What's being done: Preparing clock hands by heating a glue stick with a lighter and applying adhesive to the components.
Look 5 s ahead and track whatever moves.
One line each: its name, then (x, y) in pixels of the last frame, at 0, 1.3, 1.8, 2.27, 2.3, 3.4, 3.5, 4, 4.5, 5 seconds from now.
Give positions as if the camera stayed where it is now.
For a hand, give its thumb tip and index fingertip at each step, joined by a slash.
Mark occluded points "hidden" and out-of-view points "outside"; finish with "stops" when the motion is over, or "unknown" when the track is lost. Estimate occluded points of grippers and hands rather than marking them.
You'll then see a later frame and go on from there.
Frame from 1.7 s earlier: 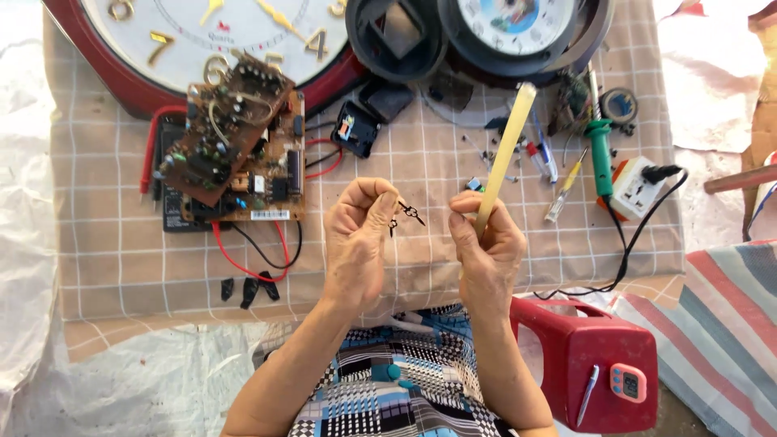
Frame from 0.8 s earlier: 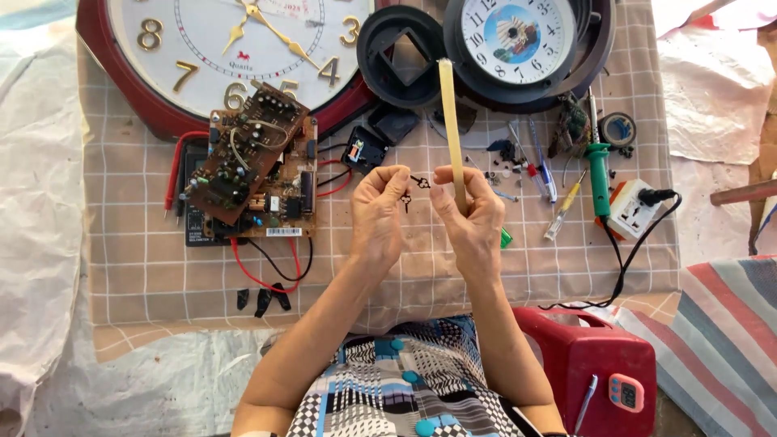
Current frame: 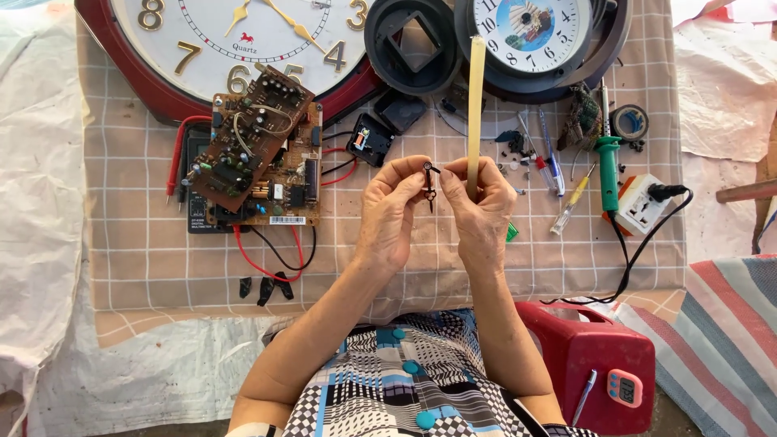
long yellow glue stick: (475, 121) (493, 118) (465, 132) (510, 147) (514, 144) (601, 204) (596, 202) (563, 200) (576, 270) (518, 324)
small black ornate clock hands: (431, 182) (428, 195) (424, 208) (424, 208) (427, 204) (439, 213) (439, 213) (437, 213) (431, 207) hidden
left hand: (424, 174)/(425, 160) (421, 174)/(419, 173) (430, 185)/(427, 182) (431, 186)/(433, 171) (428, 185)/(433, 167) (434, 200)/(433, 198) (433, 199)/(431, 197) (432, 202)/(428, 200) (423, 197)/(420, 200) (432, 213)/(436, 212)
right hand: (439, 170)/(445, 171) (468, 175)/(458, 181) (429, 185)/(434, 188) (437, 182)/(441, 194) (438, 182)/(442, 195) (616, 199)/(561, 191) (607, 199)/(559, 190) (537, 196)/(535, 188) (507, 235)/(528, 232) (445, 237)/(467, 245)

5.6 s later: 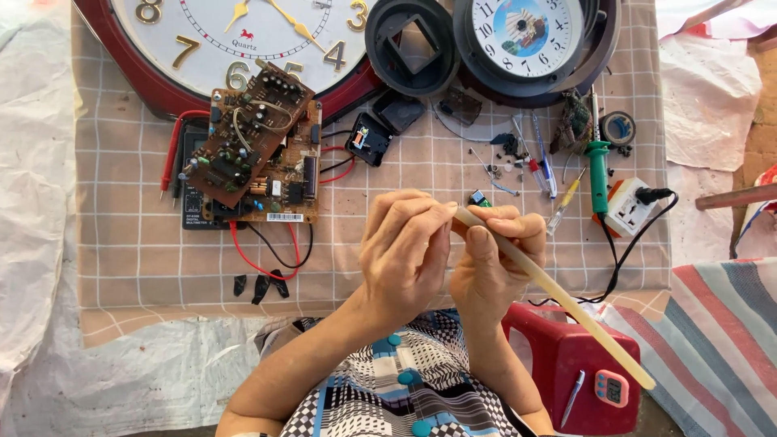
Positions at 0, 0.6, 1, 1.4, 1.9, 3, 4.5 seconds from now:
long yellow glue stick: (550, 288) (560, 312) (557, 317) (548, 325) (547, 330) (612, 302) (438, 135)
small black ornate clock hands: hidden hidden (424, 228) (427, 225) hidden (446, 247) (444, 240)
left hand: (447, 213)/(455, 208) (444, 219)/(450, 212) (441, 219)/(444, 214) (444, 223)/(447, 215) (443, 224)/(445, 219) (454, 248)/(453, 235) (452, 235)/(455, 222)
right hand: (479, 223)/(495, 231) (472, 227)/(488, 235) (459, 223)/(477, 232) (457, 226)/(477, 236) (452, 233)/(475, 242) (494, 240)/(486, 238) (447, 216)/(460, 225)

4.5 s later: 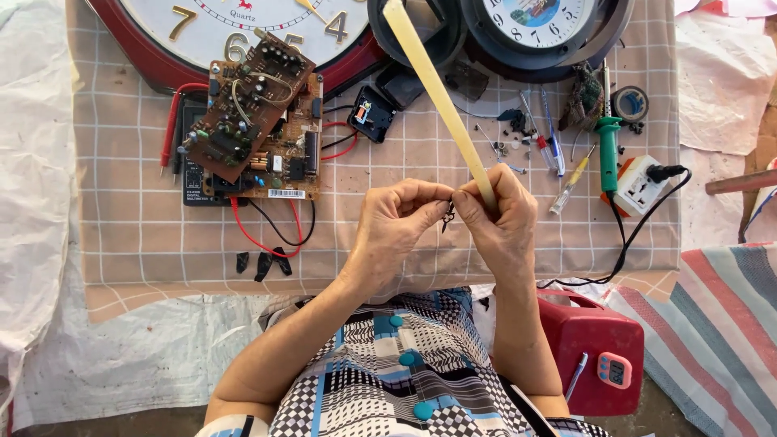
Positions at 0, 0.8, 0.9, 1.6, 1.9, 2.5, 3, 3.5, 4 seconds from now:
long yellow glue stick: (443, 104) (473, 88) (478, 88) (481, 90) (480, 93) (582, 127) (609, 158) (545, 111) (518, 108)
small black ornate clock hands: (448, 214) (441, 200) (442, 201) (447, 204) (450, 208) (462, 240) (471, 239) (460, 215) (453, 216)
left hand: (457, 207)/(460, 194) (444, 200)/(439, 190) (443, 200)/(441, 192) (450, 195)/(448, 195) (459, 196)/(456, 199) (461, 228)/(470, 234) (472, 240)/(474, 243) (460, 222)/(463, 225) (452, 223)/(453, 229)
right hand: (451, 189)/(465, 198) (457, 179)/(455, 194) (456, 180)/(452, 192) (455, 176)/(450, 185) (454, 178)/(448, 191) (480, 208)/(470, 214) (487, 232)/(471, 233) (462, 219)/(461, 209) (455, 215)/(455, 207)

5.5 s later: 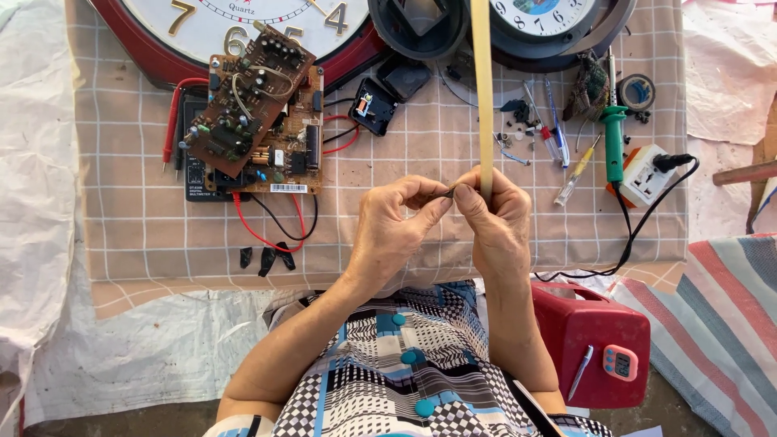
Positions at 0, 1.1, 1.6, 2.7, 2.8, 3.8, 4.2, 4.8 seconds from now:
long yellow glue stick: (484, 87) (462, 84) (483, 93) (516, 84) (640, 113) (523, 202) (537, 259) (533, 277)
small black ornate clock hands: (449, 193) (440, 193) (434, 195) (408, 199) (385, 198) (423, 218) (413, 216) hidden
left hand: (454, 201)/(454, 196) (443, 200)/(444, 197) (444, 181)/(441, 178) (412, 170)/(410, 170) (388, 169)/(384, 168) (425, 199)/(424, 202) (415, 211)/(411, 215) (411, 220)/(416, 223)
right hand: (456, 184)/(456, 189) (445, 183)/(447, 189) (431, 194)/(448, 184) (501, 178)/(488, 177) (582, 188)/(561, 184) (498, 207)/(497, 197) (496, 245)/(506, 242) (480, 258)/(493, 253)

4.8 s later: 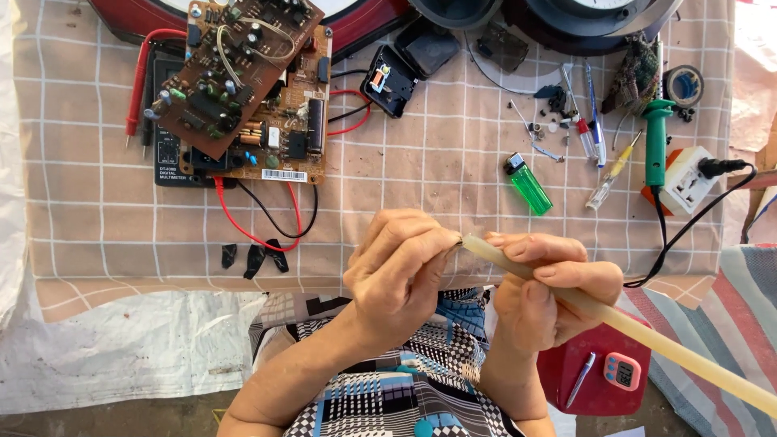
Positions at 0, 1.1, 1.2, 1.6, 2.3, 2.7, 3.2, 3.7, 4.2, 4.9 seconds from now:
long yellow glue stick: (607, 316) (605, 297) (601, 312) (618, 287) (647, 176) (575, 125) (536, 133) (512, 140) (595, 134) (604, 147)
small black ornate clock hands: hidden hidden hidden hidden (441, 249) (457, 210) (459, 201) (427, 206) (451, 202) (456, 210)
left hand: (453, 235)/(459, 239) (456, 219)/(460, 221) (460, 220)/(465, 219) (458, 221)/(463, 223) (451, 217)/(451, 221) (452, 193)/(448, 191) (468, 205)/(461, 193) (461, 198)/(456, 201) (444, 175)/(440, 174) (435, 183)/(445, 183)
right hand: (535, 285)/(547, 277) (519, 255)/(534, 254) (511, 262)/(527, 262) (513, 235)/(523, 240) (493, 236)/(488, 224) (485, 207)/(480, 199) (456, 209)/(469, 200) (444, 220)/(458, 211) (517, 199)/(510, 193) (538, 207)/(531, 202)

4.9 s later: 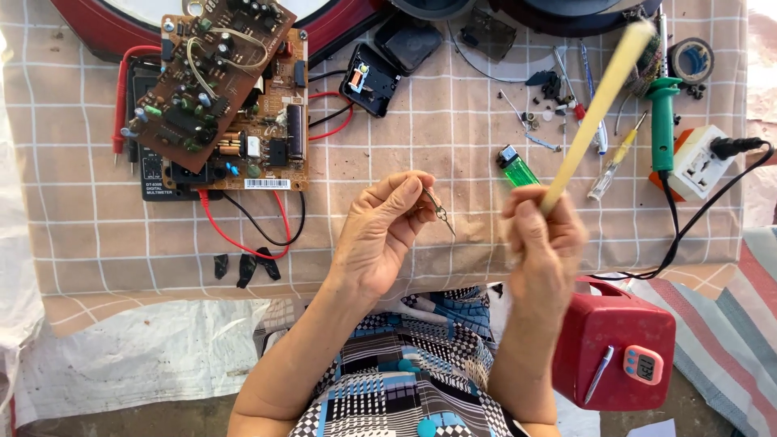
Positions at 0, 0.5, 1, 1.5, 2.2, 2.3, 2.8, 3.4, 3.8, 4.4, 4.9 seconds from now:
long yellow glue stick: (585, 136) (592, 122) (571, 138) stops
small black ornate clock hands: (438, 210) (433, 198) (445, 197) (432, 183) (434, 188) (434, 189) (434, 192) (440, 211) (444, 217) hidden hidden
yellow tester screwdriver: (617, 158) (635, 134) (628, 142) stops
left hand: (414, 183)/(426, 182) (410, 178)/(413, 175) (439, 191)/(441, 184) (414, 192)/(428, 158) (429, 192)/(433, 170) (430, 193)/(435, 173) (435, 189)/(432, 179) (442, 198)/(438, 198) (433, 227)/(433, 228) (417, 289)/(429, 288) (410, 311)/(426, 308)
right hand: (523, 202)/(516, 197) (594, 156)/(601, 158) (441, 200)/(454, 186) (440, 192)/(449, 186) (432, 195)/(443, 186) (433, 195)/(442, 186) (431, 199)/(437, 193) (454, 198)/(440, 198) (451, 218)/(421, 212) (431, 290)/(420, 259) (433, 296)/(420, 286)

